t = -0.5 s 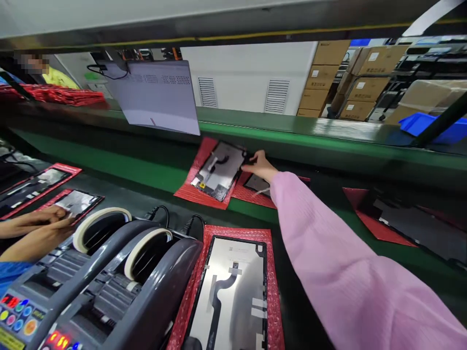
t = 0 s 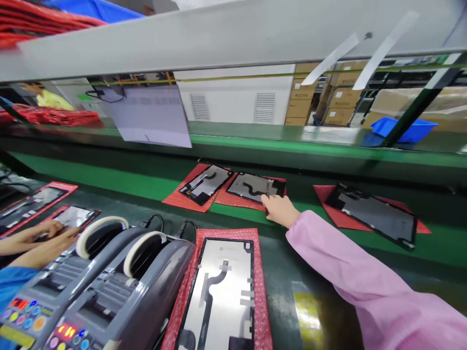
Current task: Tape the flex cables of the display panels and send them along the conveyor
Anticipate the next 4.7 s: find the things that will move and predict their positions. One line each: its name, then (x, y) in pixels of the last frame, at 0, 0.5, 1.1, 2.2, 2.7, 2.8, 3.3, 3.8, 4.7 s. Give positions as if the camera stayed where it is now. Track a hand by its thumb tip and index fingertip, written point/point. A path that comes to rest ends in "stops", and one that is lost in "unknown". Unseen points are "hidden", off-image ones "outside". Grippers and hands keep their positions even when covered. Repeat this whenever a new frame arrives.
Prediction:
display panel with flex cable: (255, 188) (271, 192) (344, 314) hidden hidden hidden hidden hidden hidden
display panel with flex cable: (374, 214) (374, 214) (374, 214) (352, 192) outside outside (333, 307) stops
red bubble wrap sleeve: (247, 194) (262, 201) (310, 305) (284, 234) stops
red bubble wrap sleeve: (354, 212) (354, 212) (354, 212) (353, 207) outside outside (310, 314) stops
black tweezers: (263, 184) (306, 207) hidden hidden outside outside outside outside outside
piece of yellow tape: hidden hidden hidden hidden hidden hidden hidden (431, 339) outside
right hand: (264, 211)/(260, 201) (306, 219)/(296, 210) (328, 220)/(328, 210) (377, 195)/(369, 192) outside outside outside outside outside

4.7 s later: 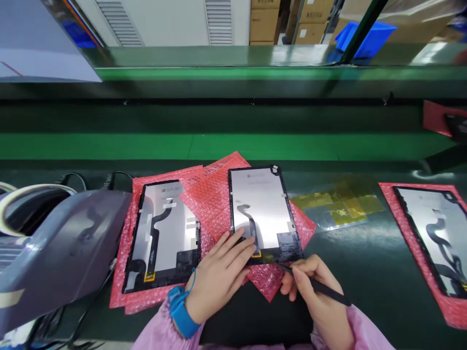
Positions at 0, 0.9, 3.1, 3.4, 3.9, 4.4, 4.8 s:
black tweezers: (317, 285) (297, 276) (277, 345) (291, 335) (332, 328) (352, 246) (276, 211)
piece of yellow tape: (269, 259) (256, 254) (256, 259) stops
strip of white tape: hidden hidden (215, 300) (245, 289) (258, 282) (295, 242) (252, 224)
left hand: (244, 266)/(257, 249) (248, 263)/(256, 254) (178, 340)/(189, 335) (230, 317)/(233, 316) (252, 333)/(259, 324) (257, 255)/(255, 231) (269, 251)/(258, 230)
right hand: (292, 268)/(297, 284) (276, 260)/(280, 275) (257, 346)/(253, 334) (269, 327)/(269, 330) (289, 326)/(299, 317) (302, 242)/(336, 245) (248, 231)/(270, 219)

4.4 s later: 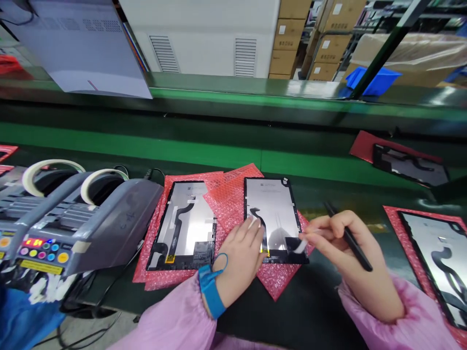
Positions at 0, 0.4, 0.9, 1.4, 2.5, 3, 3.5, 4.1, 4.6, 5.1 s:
display panel with flex cable: (273, 218) (273, 218) (273, 218) (273, 218) (273, 221) (262, 112) (262, 122) stops
display panel with flex cable: (410, 165) (410, 165) (410, 165) (410, 165) (410, 165) (410, 165) (410, 165) (348, 149) (258, 222) (279, 228)
red bubble wrap sleeve: (255, 228) (255, 228) (255, 228) (255, 228) (251, 229) (251, 138) (248, 131) stops
red bubble wrap sleeve: (390, 156) (390, 156) (390, 156) (390, 156) (390, 156) (390, 156) (328, 139) (320, 139) (262, 254) (260, 258)
black tweezers: (349, 238) (287, 210) (273, 198) (277, 185) (299, 207) (292, 121) hidden hidden hidden hidden
strip of white tape: (301, 246) (261, 227) (259, 216) (258, 218) (258, 218) (258, 218) hidden hidden hidden hidden
left hand: (265, 252)/(265, 232) (276, 252)/(267, 233) (279, 251)/(267, 233) (283, 264)/(272, 233) (285, 268)/(279, 242) (273, 255)/(277, 237) (266, 255)/(277, 239) (266, 245)/(278, 236) (238, 205)/(266, 208) unknown
right hand: (308, 234)/(336, 239) (262, 223)/(281, 217) (252, 208)/(268, 201) (261, 190)/(278, 183) (281, 210)/(299, 208) (282, 125)/(289, 120) (303, 151)/(308, 146) (310, 152)/(315, 144) (307, 261)/(313, 268) (289, 215)/(304, 212)

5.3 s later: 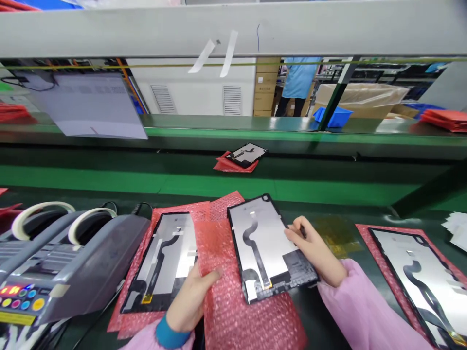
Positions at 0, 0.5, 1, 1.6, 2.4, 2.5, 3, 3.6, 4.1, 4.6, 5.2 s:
display panel with flex cable: (247, 155) (247, 155) (243, 153) (217, 174) stops
display panel with flex cable: (268, 247) (250, 251) (242, 246) stops
red bubble wrap sleeve: (235, 162) (235, 162) (226, 162) (202, 177) stops
red bubble wrap sleeve: (241, 292) (246, 255) (247, 241) stops
black tweezers: hidden hidden hidden hidden (331, 246) (330, 246) (330, 244) (288, 280) (276, 289) (275, 293) (279, 295)
piece of yellow tape: hidden hidden hidden hidden hidden hidden (303, 239) (250, 283) (244, 289) (245, 290) (248, 292)
left hand: (222, 262)/(221, 250) (225, 231)/(223, 232) (213, 246)/(202, 231) (224, 263)/(233, 245) (248, 286)/(259, 266) (248, 285)/(259, 266) (251, 284)/(260, 266) (230, 291)/(242, 272) (237, 300)/(243, 279) (239, 302)/(245, 281) (237, 304)/(248, 294)
right hand: (285, 228)/(300, 232) (266, 237)/(279, 241) (236, 172)/(236, 164) (254, 172)/(247, 176) (309, 235)/(316, 245) (309, 235)/(316, 244) (308, 233)/(314, 244) (266, 274)/(272, 288) (252, 280)/(260, 296) stops

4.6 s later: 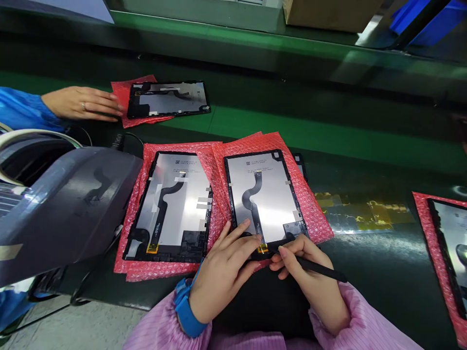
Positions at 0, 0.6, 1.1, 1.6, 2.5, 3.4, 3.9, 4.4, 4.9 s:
display panel with flex cable: (264, 201) (264, 201) (264, 201) (264, 201) (264, 201) (264, 201) (317, 55) (317, 84) (317, 84)
red bubble wrap sleeve: (272, 196) (272, 196) (272, 196) (272, 196) (272, 196) (272, 196) (309, 92) (314, 92) (314, 92)
black tweezers: (310, 264) (311, 265) (323, 278) (340, 296) (269, 199) (308, 200) (369, 76) (368, 150) (368, 216)
strip of white tape: hidden hidden hidden outside (246, 206) (245, 205) (245, 205) hidden hidden
left hand: (256, 261)/(265, 241) (252, 261)/(266, 251) (75, 326)/(38, 321) outside (243, 242)/(252, 222) (257, 243)/(251, 219) (236, 261)/(253, 242) (275, 262)/(296, 253) (284, 261)/(310, 251)

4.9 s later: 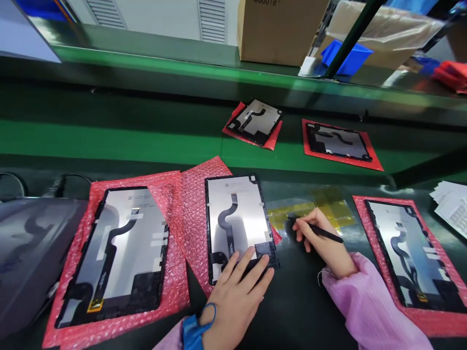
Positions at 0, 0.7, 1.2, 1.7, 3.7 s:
black tweezers: (317, 229) (281, 290) (277, 297) (276, 297) (294, 308)
piece of yellow tape: (285, 218) (235, 270) (236, 269) (236, 269) (236, 280)
left hand: (252, 289)/(274, 273) (215, 289)/(228, 277) (215, 289)/(230, 275) (216, 289)/(232, 274) outside
right hand: (296, 219)/(301, 224) (257, 276)/(264, 290) (250, 282)/(258, 289) (250, 281)/(256, 287) (277, 296)/(269, 288)

